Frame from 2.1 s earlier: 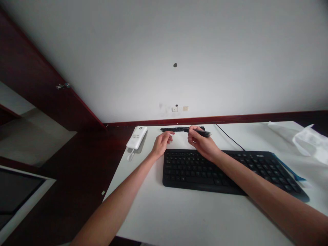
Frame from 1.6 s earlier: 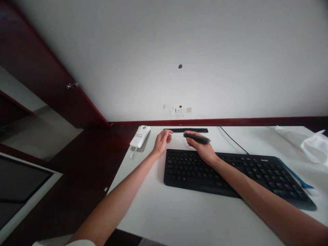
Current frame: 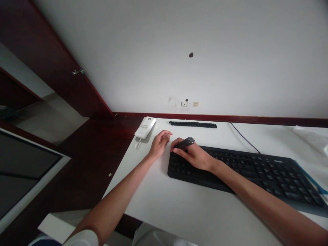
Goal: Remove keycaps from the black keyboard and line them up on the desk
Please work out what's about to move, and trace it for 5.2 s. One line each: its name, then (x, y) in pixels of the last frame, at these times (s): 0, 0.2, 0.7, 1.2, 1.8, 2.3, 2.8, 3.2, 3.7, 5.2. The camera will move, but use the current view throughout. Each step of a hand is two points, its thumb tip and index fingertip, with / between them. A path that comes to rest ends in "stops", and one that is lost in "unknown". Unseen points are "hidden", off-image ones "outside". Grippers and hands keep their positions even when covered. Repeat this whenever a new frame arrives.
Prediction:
black pocket multi-tool: (183, 143) (180, 142) (190, 134) (189, 136) (187, 139) (188, 139) (188, 139) (186, 144) (181, 142) (190, 145)
left hand: (169, 134)/(172, 136) (170, 134)/(172, 137) (168, 146)/(171, 149) (171, 149)/(174, 153) (170, 149)/(173, 153) (170, 149)/(173, 153) (169, 150)/(173, 154) (169, 150)/(172, 154) (172, 152)/(171, 154) (175, 157)/(175, 153)
right hand: (174, 150)/(171, 149) (172, 150)/(170, 150) (180, 138)/(178, 140) (179, 139)/(179, 142) (178, 144)/(178, 148) (178, 144)/(179, 148) (178, 144)/(179, 148) (177, 147)/(176, 151) (173, 148)/(175, 151) (176, 149)/(178, 153)

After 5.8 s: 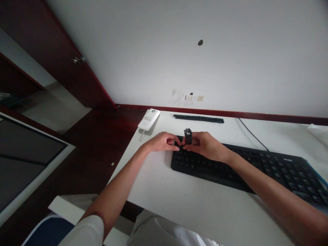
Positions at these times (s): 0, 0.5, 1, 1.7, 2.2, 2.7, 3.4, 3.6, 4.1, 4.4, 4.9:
black pocket multi-tool: (188, 137) (193, 144) (191, 136) (189, 131) (192, 130) (197, 128) (209, 121) stops
left hand: (180, 151)/(180, 146) (179, 151)/(180, 147) (180, 151)/(179, 147) (180, 151)/(179, 147) (180, 150)/(179, 147) (181, 150)/(182, 146) (187, 144)/(183, 147) (188, 143)/(183, 146) (187, 143)/(184, 146) (187, 143)/(184, 145) (183, 133)/(183, 137)
right hand: (185, 147)/(183, 145) (184, 148)/(183, 147) (182, 145)/(182, 145) (181, 143)/(183, 143) (184, 143)/(183, 145) (189, 137)/(187, 142) (199, 125)/(197, 133) stops

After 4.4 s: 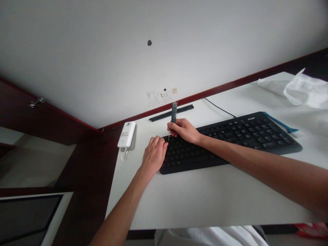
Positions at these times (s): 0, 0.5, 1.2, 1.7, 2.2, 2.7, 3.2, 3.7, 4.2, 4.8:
left hand: (167, 143)/(166, 146) (156, 137)/(160, 140) (165, 148)/(170, 141) (166, 146)/(170, 136) (165, 147)/(169, 139) (164, 146)/(169, 142) (164, 151)/(167, 148) stops

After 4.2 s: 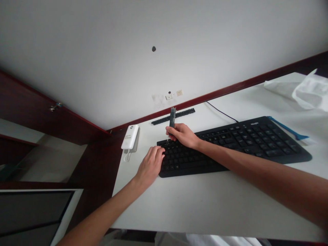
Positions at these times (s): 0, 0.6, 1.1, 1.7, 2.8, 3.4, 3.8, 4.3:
black keycap: hidden (164, 152) (153, 145) (149, 141) (155, 126) stops
left hand: (163, 156)/(166, 152) (162, 154)/(166, 152) (153, 146)/(155, 142) (149, 143)/(150, 140) (155, 129)/(155, 125) (155, 128)/(155, 127) (154, 128)/(155, 127) (159, 147)/(160, 145)

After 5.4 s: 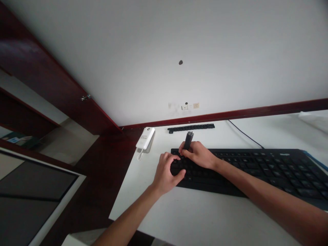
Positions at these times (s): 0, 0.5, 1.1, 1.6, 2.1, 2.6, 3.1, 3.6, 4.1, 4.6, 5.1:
black pocket multi-tool: (188, 142) (182, 144) (181, 158) (183, 155) (179, 152) (185, 152) (189, 153) (184, 152) (192, 151) (198, 138) (204, 131)
black keycap: hidden hidden hidden hidden hidden hidden hidden hidden hidden (175, 161) (174, 149)
left hand: (184, 170)/(181, 161) (175, 165)/(178, 164) (178, 168)/(183, 165) (178, 168)/(183, 163) (177, 168)/(182, 164) (177, 168)/(182, 163) (177, 168)/(182, 164) (177, 168)/(182, 164) (177, 168)/(183, 163) (176, 164)/(178, 156) (174, 150)/(175, 148)
right hand: (183, 151)/(180, 154) (178, 153)/(177, 156) (180, 162)/(180, 165) (176, 159)/(176, 162) (176, 157)/(181, 161) (177, 157)/(179, 162) (180, 157)/(180, 161) (177, 159)/(178, 163) (182, 158)/(181, 161) (186, 143)/(186, 148) (191, 136)/(191, 142)

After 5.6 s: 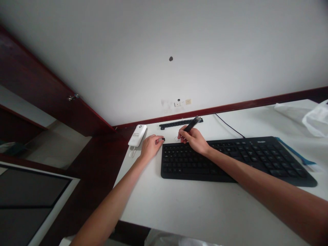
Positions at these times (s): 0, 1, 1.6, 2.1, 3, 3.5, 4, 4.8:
black pocket multi-tool: (190, 126) (191, 125) (190, 125) (190, 125) (185, 130) (182, 134) (177, 137) (178, 138)
black keycap: (163, 139) (167, 129) (164, 128) stops
left hand: (163, 140)/(164, 138) (169, 130)/(169, 130) (166, 130)/(167, 129) (166, 129)/(167, 126) (173, 154)/(175, 154) (172, 156)/(175, 155) (168, 151)/(168, 160) (172, 155)/(176, 157)
right hand: (179, 130)/(180, 136) (179, 131)/(180, 138) (179, 130)/(180, 137) (178, 130)/(179, 137) (175, 134)/(176, 143) (173, 140)/(175, 149) (169, 144)/(173, 152) (169, 148)/(173, 155)

